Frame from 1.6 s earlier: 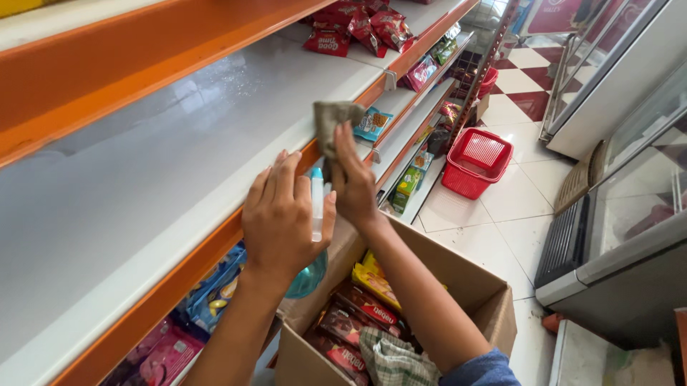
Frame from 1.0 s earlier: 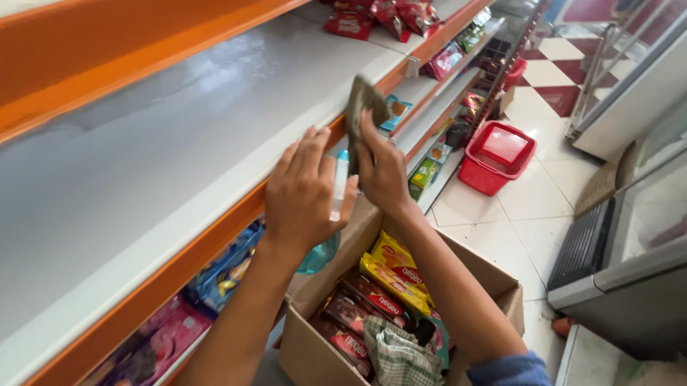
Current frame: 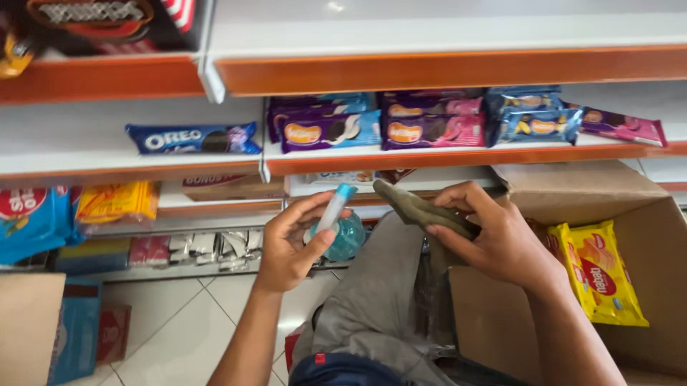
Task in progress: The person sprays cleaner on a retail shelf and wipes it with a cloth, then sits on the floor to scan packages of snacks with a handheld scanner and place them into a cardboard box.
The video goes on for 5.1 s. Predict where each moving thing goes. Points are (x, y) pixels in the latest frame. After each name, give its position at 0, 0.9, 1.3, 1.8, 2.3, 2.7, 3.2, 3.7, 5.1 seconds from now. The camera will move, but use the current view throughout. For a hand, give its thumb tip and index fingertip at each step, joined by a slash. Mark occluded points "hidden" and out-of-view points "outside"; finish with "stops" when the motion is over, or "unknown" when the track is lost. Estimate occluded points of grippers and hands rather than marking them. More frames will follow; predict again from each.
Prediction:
teal spray bottle: (338, 227) (191, 222) (159, 176) (19, 77) (129, 264) (170, 291) (105, 303) (43, 205) (31, 165)
olive green cloth: (424, 211) (402, 200) (392, 156) (327, 84) (343, 205) (331, 251) (303, 264) (188, 248) (116, 155)
left hand: (334, 233)/(331, 194) (115, 327)/(82, 240) (130, 320)/(40, 229) (19, 281)/outside (29, 365)/(5, 269) (150, 321)/(123, 268) (70, 369)/(36, 309) (8, 266)/outside (157, 269)/(173, 265)
right hand: (435, 229)/(443, 201) (413, 226)/(436, 198) (390, 199)/(429, 176) (321, 137)/(335, 136) (340, 229)/(363, 214) (324, 260)/(326, 246) (305, 278)/(311, 261) (158, 262)/(173, 251) (247, 249)/(245, 251)

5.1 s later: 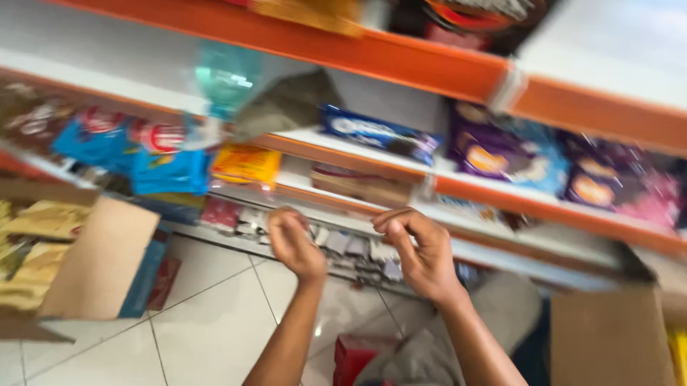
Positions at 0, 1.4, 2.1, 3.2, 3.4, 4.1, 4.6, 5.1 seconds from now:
brown Nabati wafer pack: hidden outside outside outside outside (678, 381) (673, 382) outside
left hand: (287, 218)/(297, 219) (664, 360)/(634, 342) outside outside (606, 363)/(588, 351) (594, 354)/(610, 358) (584, 360)/(605, 356) outside
right hand: (388, 223)/(382, 226) outside/(625, 381) outside outside outside outside outside outside

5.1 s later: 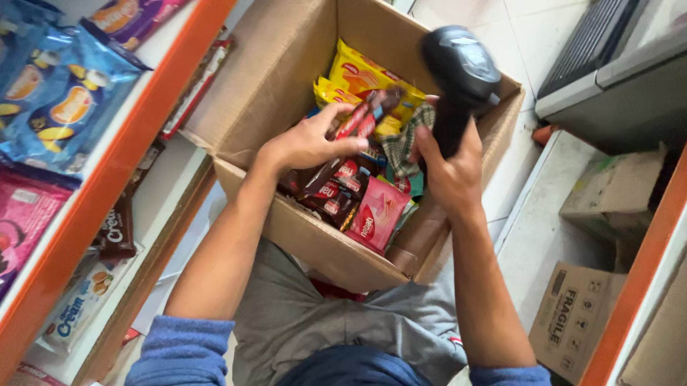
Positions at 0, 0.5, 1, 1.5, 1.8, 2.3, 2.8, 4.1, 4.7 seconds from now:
green and white checkered cloth: (408, 139) (408, 139) (408, 139) (408, 139) (408, 139) (408, 139) (406, 157) (340, 193) (343, 167)
black handheld barcode scanner: (459, 77) (466, 148) (482, 169) (445, 192) (406, 199) (402, 201) (407, 114) (371, 137) (402, 119)
brown Nabati wafer pack: (349, 134) (350, 152) (339, 134) (340, 149) (328, 149) (329, 150) (331, 133) (336, 110) (320, 185)
left hand: (360, 152)/(350, 111) (355, 153)/(363, 136) (348, 147)/(343, 126) (358, 161)/(362, 143) (351, 156)/(354, 140) (352, 158)/(351, 139) (340, 140)/(313, 117) (348, 156)/(343, 125) (322, 169)/(318, 134)
right hand: (418, 129)/(431, 104) (417, 188)/(437, 162) (433, 175)/(446, 170) (401, 201)/(409, 201) (376, 218)/(383, 211) (372, 218)/(379, 216) (402, 143)/(408, 122) (350, 163)/(365, 125) (370, 141)/(402, 120)

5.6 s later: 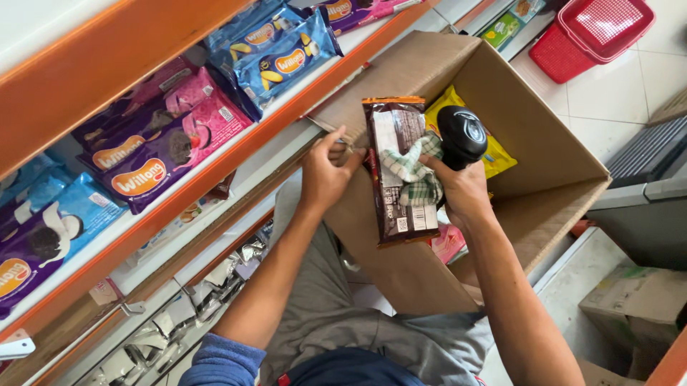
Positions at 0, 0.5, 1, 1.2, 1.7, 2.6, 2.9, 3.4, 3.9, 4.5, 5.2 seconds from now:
green and white checkered cloth: (413, 172) (438, 190) (457, 210) (441, 192) (434, 166) (439, 189) (383, 247) (379, 217) (329, 262) stops
black handheld barcode scanner: (462, 136) (479, 161) (495, 183) (485, 164) (482, 139) (513, 173) (423, 218) (417, 173) (440, 190) (520, 173) (146, 106)
brown Nabati wafer pack: (400, 169) (418, 185) (432, 205) (422, 187) (411, 161) (417, 187) (359, 148) (313, 226) (350, 189) (419, 225) outside
open cardboard box of snacks: (456, 177) (457, 183) (478, 197) (465, 187) (447, 176) stops
left hand: (363, 153)/(342, 125) (372, 164)/(361, 140) (388, 175)/(379, 156) (365, 164)/(356, 150) (376, 168)/(367, 146) (394, 170)/(398, 150) (364, 150)/(377, 132) (286, 196)/(308, 190) (346, 205)/(330, 168) (346, 211)/(345, 203) (50, 271)/outside
right hand: (421, 162)/(430, 145) (445, 178)/(451, 160) (464, 201)/(462, 189) (450, 182)/(458, 165) (439, 160)/(454, 138) (453, 188)/(462, 181) (397, 236)/(408, 217) (401, 193)/(415, 170) (403, 226)/(411, 189) (466, 195)/(485, 150) (88, 200)/(78, 136)

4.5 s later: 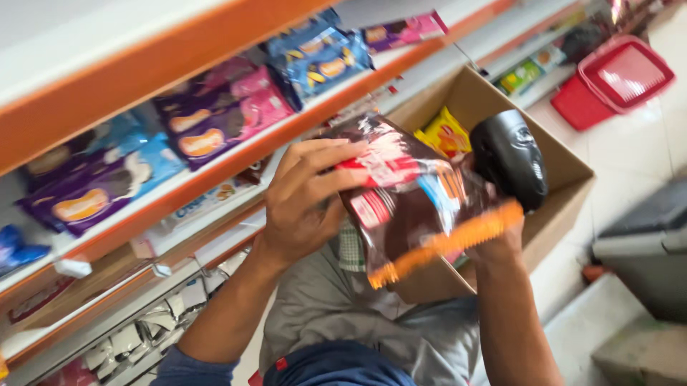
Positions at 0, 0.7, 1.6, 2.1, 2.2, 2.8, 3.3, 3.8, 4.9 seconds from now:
black handheld barcode scanner: (509, 161) (219, 69) outside (249, 152) (327, 156) (470, 149) (424, 185) (423, 190) (426, 196)
brown Nabati wafer pack: (419, 198) (85, 99) outside outside outside hidden hidden hidden hidden
yellow Nabati wafer pack: (428, 156) (428, 156) (428, 156) (428, 156) (428, 156) (428, 156) (428, 156) (429, 157) (419, 127)
left hand: (357, 180)/(356, 166) (130, 189)/(91, 178) outside (228, 184)/(217, 183) (289, 182)/(281, 175) (423, 191)/(403, 186) (409, 205)/(382, 201) (410, 203)/(399, 191) (423, 141)/(430, 140)
right hand: (462, 178)/(481, 143) (166, 137)/(168, 89) outside (213, 167)/(206, 130) (298, 160)/(296, 140) (460, 159)/(475, 153) (429, 204)/(433, 192) (432, 211)/(439, 190) (418, 219)/(433, 180)

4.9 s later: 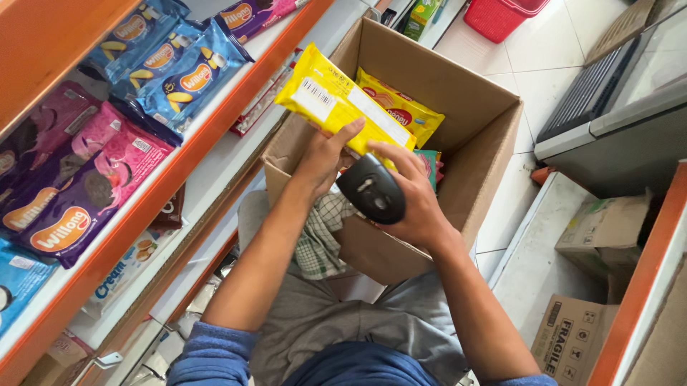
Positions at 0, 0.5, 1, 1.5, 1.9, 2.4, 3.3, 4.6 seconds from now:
green and white checkered cloth: (322, 236) (322, 236) (322, 236) (322, 236) (322, 236) (322, 236) (389, 213) (357, 170)
black handheld barcode scanner: (371, 189) (413, 176) (410, 172) (408, 169) (407, 171) (355, 214) (435, 144) (462, 111)
yellow Nabati wafer pack: (343, 110) (353, 121) (374, 126) (379, 128) (380, 130) (365, 116) (394, 100) (259, 171)
left hand: (353, 124)/(362, 118) (361, 137)/(346, 108) (364, 131)/(355, 105) (365, 138)/(363, 110) (368, 140)/(366, 111) (352, 124)/(344, 100) (376, 165)/(374, 120) (232, 181)/(249, 144)
right hand: (370, 214)/(372, 171) (389, 184)/(401, 171) (396, 180)/(410, 162) (399, 180)/(413, 166) (402, 185)/(412, 169) (355, 232)/(354, 192) (415, 148)/(477, 148) (413, 137)/(424, 118)

